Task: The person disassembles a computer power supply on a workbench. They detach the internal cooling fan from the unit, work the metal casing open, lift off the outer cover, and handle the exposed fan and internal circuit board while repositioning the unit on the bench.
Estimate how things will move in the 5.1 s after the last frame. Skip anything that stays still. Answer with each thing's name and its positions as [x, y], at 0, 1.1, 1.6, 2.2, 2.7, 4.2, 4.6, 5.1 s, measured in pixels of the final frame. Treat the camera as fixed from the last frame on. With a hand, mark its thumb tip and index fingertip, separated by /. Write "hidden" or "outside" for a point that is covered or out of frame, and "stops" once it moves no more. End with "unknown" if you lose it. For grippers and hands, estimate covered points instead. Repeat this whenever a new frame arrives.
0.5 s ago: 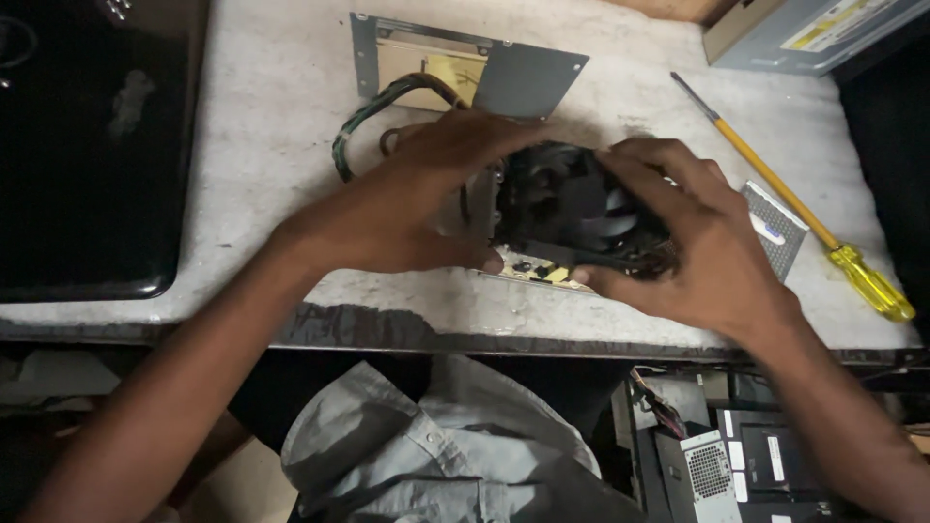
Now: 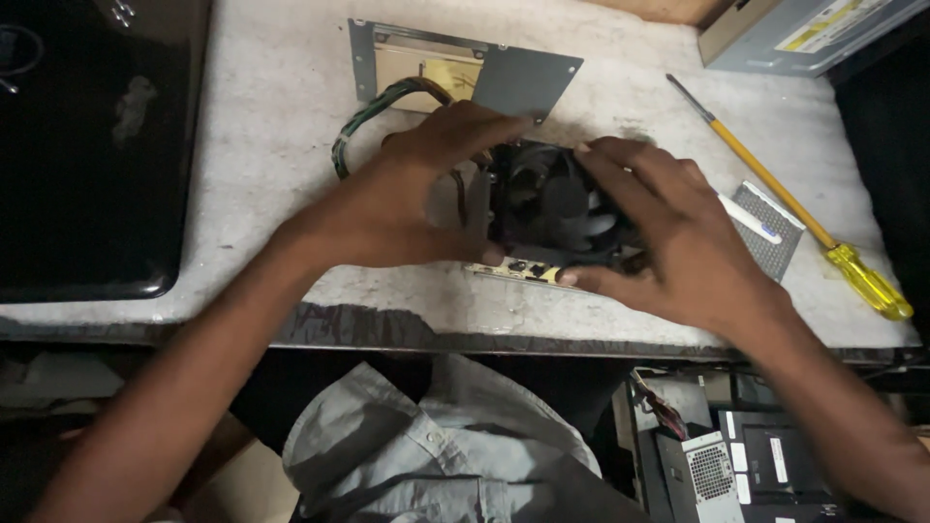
black cooling fan: [561, 199] [555, 206] [552, 212] [549, 202] [550, 200] [549, 199] [601, 199] [615, 209]
power supply base with circuit board and cables: [564, 237] [591, 229] stops
left hand: [488, 262]/[528, 121] [505, 274]/[512, 132] [510, 277]/[527, 155] [496, 255]/[506, 138] [496, 253]/[504, 135] [825, 290]/[917, 136] [531, 196]/[540, 100] [586, 300]/[590, 141]
right hand: [566, 291]/[588, 152] [578, 290]/[576, 160] [574, 295]/[576, 166] [572, 281]/[570, 159] [568, 293]/[572, 164] [583, 274]/[565, 139] [586, 263]/[610, 127] [562, 266]/[642, 128]

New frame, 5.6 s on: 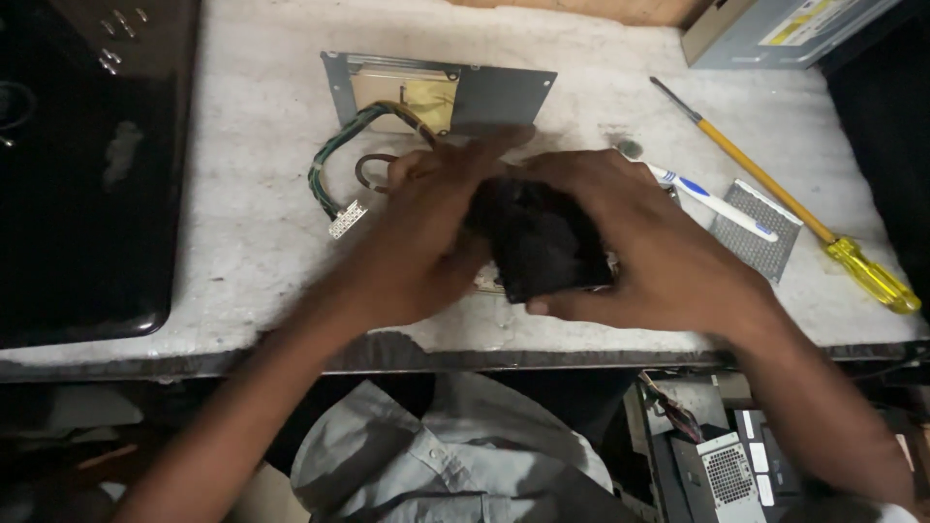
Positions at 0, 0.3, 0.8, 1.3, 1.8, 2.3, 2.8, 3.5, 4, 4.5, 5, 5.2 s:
black cooling fan: [541, 238] [520, 223] [515, 227] [524, 230] [525, 223] [530, 227] [530, 227] [530, 227] [530, 227] [530, 227] [559, 231] [551, 226]
grey metal power supply cover: [440, 97] [440, 97] [440, 97] [440, 97] [440, 97] [440, 97] [540, 37] [552, 230] [550, 231] [549, 235] [556, 237] [549, 231]
left hand: [478, 251]/[520, 134] [461, 294]/[489, 141] [461, 272]/[475, 169] [472, 263]/[480, 184] [470, 264]/[484, 170] [323, 83]/[315, 26] outside [464, 226]/[483, 127] [471, 292]/[499, 159] [461, 303]/[496, 170] [468, 298]/[498, 182] [467, 287]/[493, 171]
right hand: [540, 313]/[526, 171] [507, 286]/[509, 162] [512, 287]/[508, 170] [535, 314]/[509, 180] [565, 294]/[551, 198] [535, 122]/[537, 47] [621, 161]/outside [595, 314]/[574, 180] [584, 309]/[581, 171] [593, 312]/[577, 177] [587, 293]/[567, 172] [587, 289]/[558, 167]

